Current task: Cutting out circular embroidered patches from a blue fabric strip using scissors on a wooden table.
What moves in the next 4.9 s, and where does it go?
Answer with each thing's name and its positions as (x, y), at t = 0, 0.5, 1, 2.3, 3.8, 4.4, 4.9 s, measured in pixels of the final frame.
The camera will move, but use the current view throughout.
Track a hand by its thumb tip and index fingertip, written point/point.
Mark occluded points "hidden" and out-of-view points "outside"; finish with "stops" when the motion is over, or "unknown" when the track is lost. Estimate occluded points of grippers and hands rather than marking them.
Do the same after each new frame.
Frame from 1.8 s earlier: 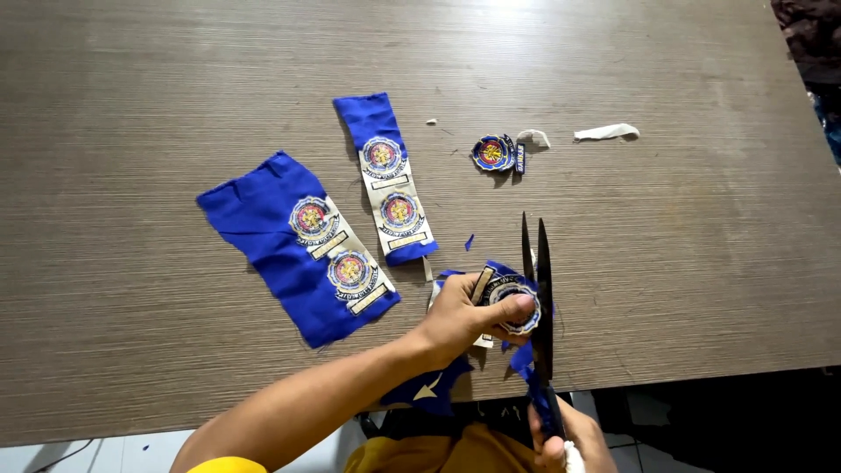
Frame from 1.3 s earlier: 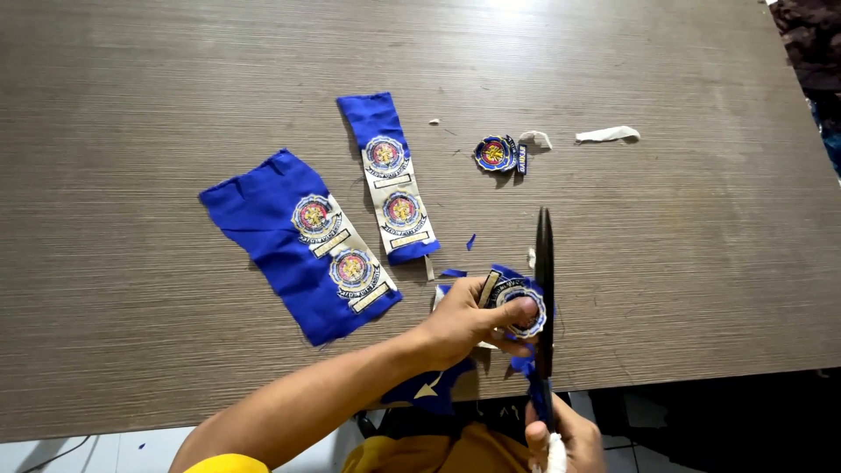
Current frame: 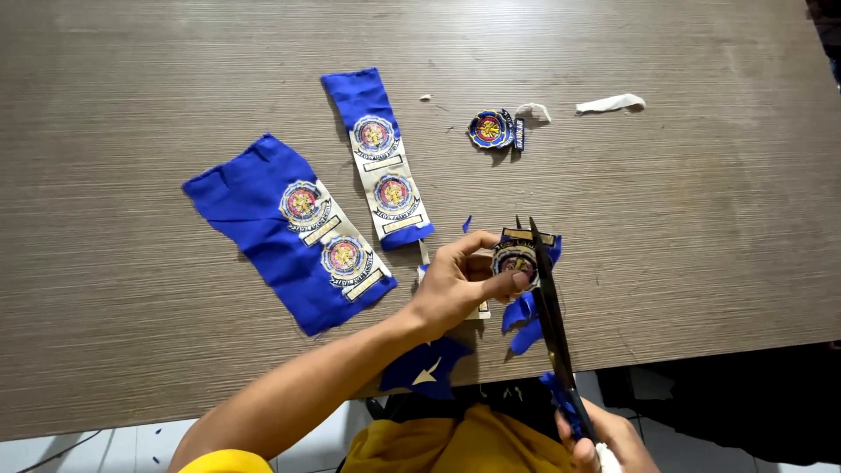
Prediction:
round embroidered patch with beige label: (516, 263) (515, 263) (514, 273) (510, 278) (522, 289) (535, 304) (545, 310)
left hand: (523, 282)/(518, 257) (523, 279)/(514, 261) (529, 290)/(522, 273) (524, 295)/(527, 279) (527, 295)/(530, 291) (535, 309)/(539, 336) (529, 300)/(531, 293)
right hand: (567, 420)/(561, 439) (575, 421)/(567, 441) (574, 417)/(544, 420) (566, 413)/(553, 420) (570, 414)/(547, 420) (564, 424)/(524, 418) (558, 423)/(524, 417)

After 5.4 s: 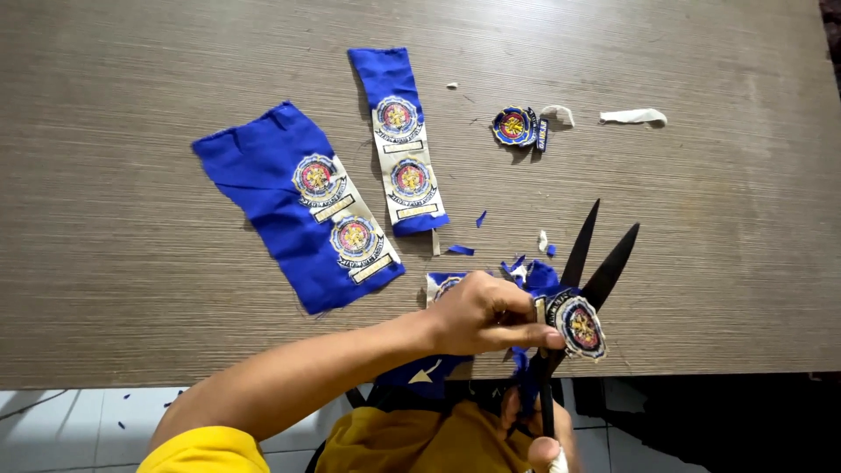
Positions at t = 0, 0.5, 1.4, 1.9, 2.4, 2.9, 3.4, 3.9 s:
large black scissors: (555, 349) (571, 334) (570, 373) (570, 358) (568, 356) (568, 354) (560, 353) (568, 382)
round embroidered patch with beige label: (574, 325) (569, 278) (544, 290) (547, 294) (546, 295) (546, 294) (539, 276) (524, 260)
left hand: (553, 343)/(508, 338) (542, 303)/(523, 307) (530, 282)/(526, 249) (535, 286)/(526, 257) (535, 287)/(525, 260) (535, 287)/(524, 260) (540, 293)/(542, 272) (527, 265)/(519, 264)
right hand: (555, 430)/(507, 411) (555, 415)/(523, 401) (582, 438)/(554, 455) (578, 439)/(553, 444) (564, 426)/(550, 438) (569, 430)/(551, 438) (571, 430)/(539, 436) (566, 436)/(559, 459)

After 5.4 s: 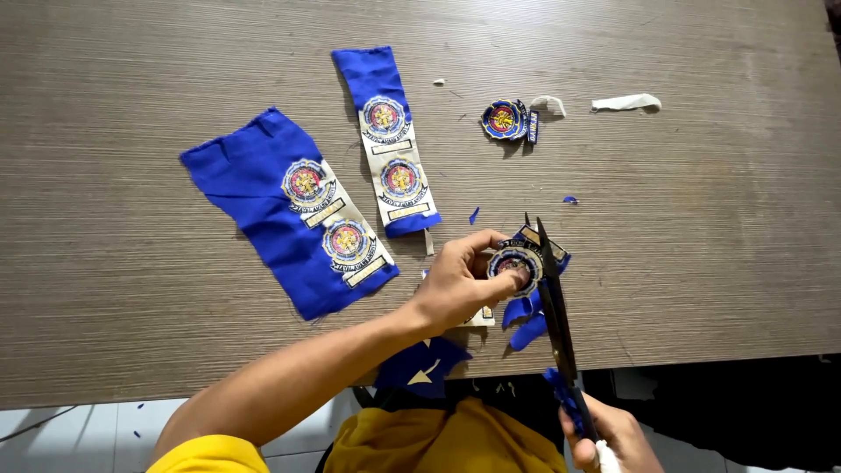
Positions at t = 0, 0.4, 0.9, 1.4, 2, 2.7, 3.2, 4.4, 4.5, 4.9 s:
large black scissors: (560, 348) (555, 348) (565, 354) (559, 350) (597, 329) (706, 267) (573, 351) (550, 341) stops
round embroidered patch with beige label: (520, 265) (526, 283) (520, 269) (520, 268) (516, 271) (522, 288) (517, 267) (512, 268) stops
left hand: (525, 276)/(517, 266) (534, 294)/(517, 280) (523, 284)/(518, 266) (528, 282)/(518, 269) (523, 284)/(505, 264) (532, 299)/(505, 278) (528, 265)/(521, 272) stops
right hand: (581, 431)/(561, 433) (600, 423)/(544, 434) (610, 432)/(551, 437) (590, 427)/(558, 440) (584, 397)/(561, 387) (588, 307)/(607, 309) (601, 434)/(544, 413) (572, 426)/(538, 426) (572, 424)/(545, 432) (561, 416)/(545, 427)

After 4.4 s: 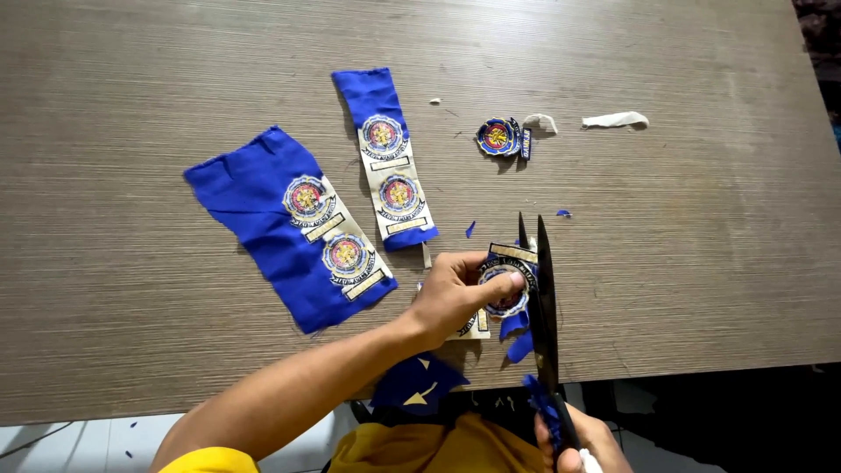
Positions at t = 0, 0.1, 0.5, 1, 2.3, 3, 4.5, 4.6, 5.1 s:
round embroidered patch with beige label: (506, 281) (505, 281) (503, 279) (503, 283) (504, 299) (505, 300) (499, 298) (500, 298) (516, 313)
left hand: (521, 279)/(513, 292) (519, 280)/(514, 289) (519, 279)/(513, 288) (521, 284)/(506, 293) (523, 292)/(491, 311) (523, 294)/(492, 313) (510, 297)/(478, 305) (510, 297)/(481, 307) (523, 291)/(501, 293)
right hand: (568, 438)/(535, 439) (569, 436)/(543, 445) (558, 428)/(543, 440) (560, 428)/(547, 429) (580, 442)/(539, 428) (558, 416)/(552, 443) (562, 433)/(562, 449) (563, 430)/(553, 444) (570, 441)/(542, 445)

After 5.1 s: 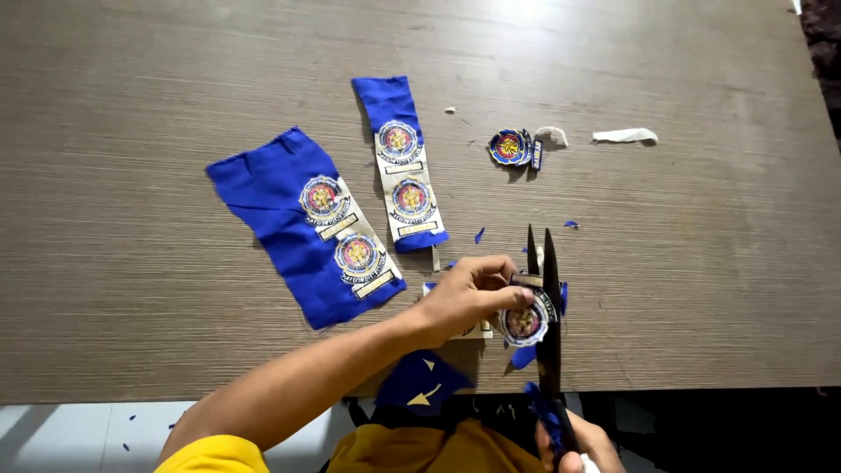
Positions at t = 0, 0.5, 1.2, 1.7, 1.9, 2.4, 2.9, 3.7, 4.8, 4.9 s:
large black scissors: (549, 365) (542, 362) (541, 357) (543, 357) (541, 357) (616, 371) (597, 370) (558, 369) (644, 273) (651, 264)
round embroidered patch with beige label: (524, 317) (546, 325) (565, 313) (568, 316) (573, 318) (544, 307) (530, 322) (522, 336) (538, 245) (545, 240)
left hand: (532, 295)/(510, 297) (533, 304)/(532, 299) (532, 306)/(522, 309) (529, 308)/(522, 310) (530, 306)/(525, 305) (524, 287)/(532, 280) (530, 285)/(531, 290) (534, 300)/(532, 302) (533, 267)/(534, 242) (534, 258)/(537, 229)
right hand: (573, 446)/(544, 451) (560, 444)/(528, 441) (536, 421)/(523, 430) (554, 427)/(529, 432) (544, 423)/(531, 434) (589, 447)/(575, 435) unknown

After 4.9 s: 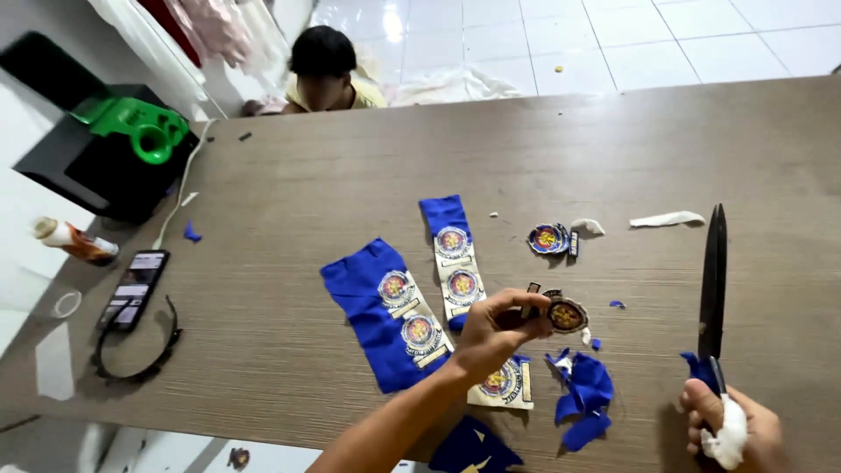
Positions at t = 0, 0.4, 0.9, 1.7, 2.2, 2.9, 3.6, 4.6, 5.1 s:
large black scissors: (710, 343) (704, 341) (709, 341) (707, 340) (702, 330) (574, 288) (596, 298) (578, 303) (575, 301)
round embroidered patch with beige label: (561, 313) (547, 228) (546, 211) (546, 191) (506, 177) (475, 188) (493, 211) (527, 221) (516, 223)
left hand: (546, 326)/(545, 301) (543, 238)/(536, 215) (596, 287)/(574, 231) (514, 177)/(501, 164) (489, 193)/(485, 180) (466, 211)/(462, 205) (480, 225)/(479, 221) (502, 234)/(502, 222) (495, 228)/(474, 222)
right hand: (689, 382)/(685, 403) (688, 375)/(682, 396) (688, 382)/(694, 412) (684, 379)/(680, 406) (663, 377)/(663, 380) (629, 294)/(614, 313) (612, 353)/(609, 355) (601, 343)/(615, 363) (596, 347)/(621, 363)

